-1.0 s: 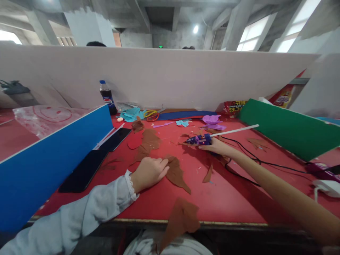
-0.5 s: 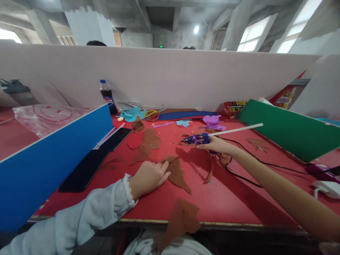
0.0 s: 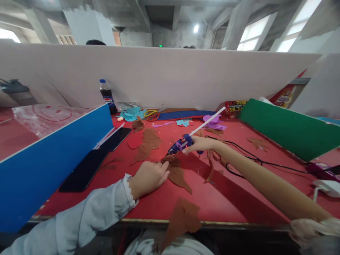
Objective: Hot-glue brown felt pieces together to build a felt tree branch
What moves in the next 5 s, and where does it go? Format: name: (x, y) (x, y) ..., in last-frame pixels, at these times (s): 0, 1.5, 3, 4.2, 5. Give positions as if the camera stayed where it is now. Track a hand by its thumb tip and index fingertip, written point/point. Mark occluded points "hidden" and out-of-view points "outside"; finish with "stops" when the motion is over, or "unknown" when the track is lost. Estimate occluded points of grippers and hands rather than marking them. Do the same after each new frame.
purple hot glue gun: (182, 144) (183, 146) (188, 145) (187, 143) (203, 121)
right hand: (183, 153)/(184, 152) (182, 154)/(186, 154) (188, 153)/(188, 151) (188, 152)/(183, 146) (197, 127)/(201, 125)

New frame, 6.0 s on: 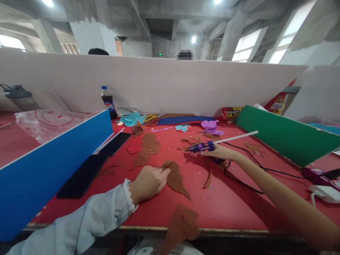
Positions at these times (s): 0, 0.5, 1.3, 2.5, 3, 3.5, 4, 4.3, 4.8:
left hand: (165, 178)/(169, 172) (164, 174)/(170, 168) (159, 164)/(162, 160) (143, 148)/(142, 150) (162, 169)/(163, 170) (160, 166)/(158, 171) (160, 165)/(157, 169) (158, 163)/(158, 166) (162, 164)/(161, 167)
right hand: (201, 154)/(196, 152) (206, 156)/(207, 149) (196, 171)/(198, 176) (177, 171)/(175, 174) (178, 173)/(177, 176) stops

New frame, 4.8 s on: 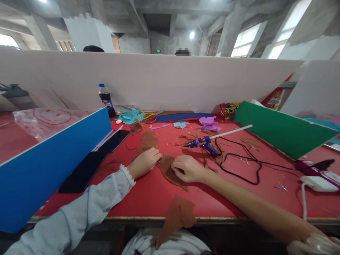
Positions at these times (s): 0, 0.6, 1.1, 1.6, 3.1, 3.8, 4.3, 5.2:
left hand: (160, 159)/(159, 162) (158, 158)/(158, 161) (156, 157)/(156, 160) (154, 160)/(157, 161) (147, 154)/(148, 157) (157, 161)/(154, 163) (155, 160)/(154, 163) (157, 155)/(154, 161)
right hand: (176, 169)/(176, 173) (176, 170)/(176, 173) (176, 169)/(176, 172) (176, 169)/(176, 172) (175, 169)/(175, 171) (178, 164)/(176, 165) (179, 162)/(176, 165) (181, 160)/(178, 164)

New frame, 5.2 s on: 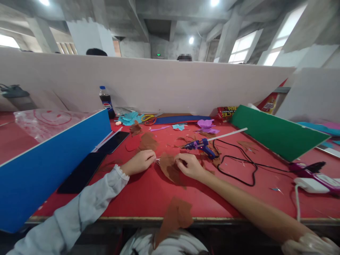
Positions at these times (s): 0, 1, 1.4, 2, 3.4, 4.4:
brown leaf-shaped felt piece: (171, 169) (165, 151) (165, 155) (169, 167) (169, 158) (156, 154)
left hand: (156, 156)/(153, 163) (148, 144)/(148, 149) (148, 145)/(148, 151) (156, 155)/(155, 159) (164, 164)/(160, 171) (158, 159)/(147, 165)
right hand: (179, 162)/(177, 165) (174, 155)/(179, 167) (175, 155)/(175, 153) (170, 164)/(173, 171) (170, 159)/(176, 169) (203, 161)/(211, 166)

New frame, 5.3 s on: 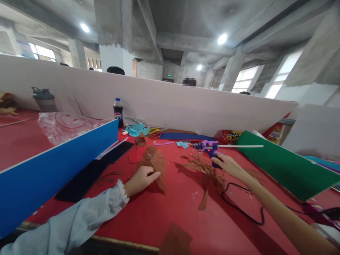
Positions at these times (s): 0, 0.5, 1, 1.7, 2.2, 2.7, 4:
purple hot glue gun: (209, 147) (195, 146) stops
brown leaf-shaped felt piece: (159, 169) (159, 169) (160, 168) (163, 160) (168, 147) (169, 145) (171, 143)
left hand: (160, 173)/(152, 182) (161, 174)/(150, 181) (162, 172)/(152, 180) (163, 166)/(157, 174) unknown
right hand: (212, 159)/(211, 161) (197, 153)/(200, 158) (193, 160)/(195, 164) (167, 160)/(165, 161) (169, 145)/(168, 148) (171, 143)/(169, 145) (173, 141)/(171, 143)

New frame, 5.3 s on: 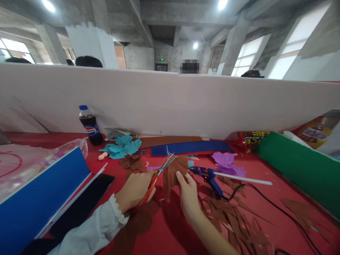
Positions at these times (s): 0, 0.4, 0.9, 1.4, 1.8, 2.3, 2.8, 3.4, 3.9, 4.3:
brown leaf-shaped felt piece: (173, 174) (173, 173) (173, 175) (172, 175) (172, 176) (170, 176) (167, 177) (162, 176) (163, 177) (162, 182)
yellow and red scissors: (158, 173) (158, 172) (159, 172) (158, 173) (158, 173) (156, 174) (152, 175) (146, 174) (148, 173) (150, 176)
left hand: (151, 186)/(153, 179) (150, 186)/(153, 180) (150, 186)/(154, 178) (149, 186)/(154, 177) (147, 184)/(149, 182) (146, 184)/(147, 183) (144, 186)/(143, 187) (138, 186)/(138, 186) (141, 185)/(141, 180) (141, 185)/(142, 183)
right hand: (177, 173)/(175, 170) (178, 172)/(175, 170) (177, 174)/(174, 172) (176, 175)/(174, 174) (175, 177)/(172, 177) (174, 178)/(171, 177) (171, 178)/(169, 182) (166, 177)/(163, 178) (166, 179)/(163, 178) (166, 179)/(163, 182)

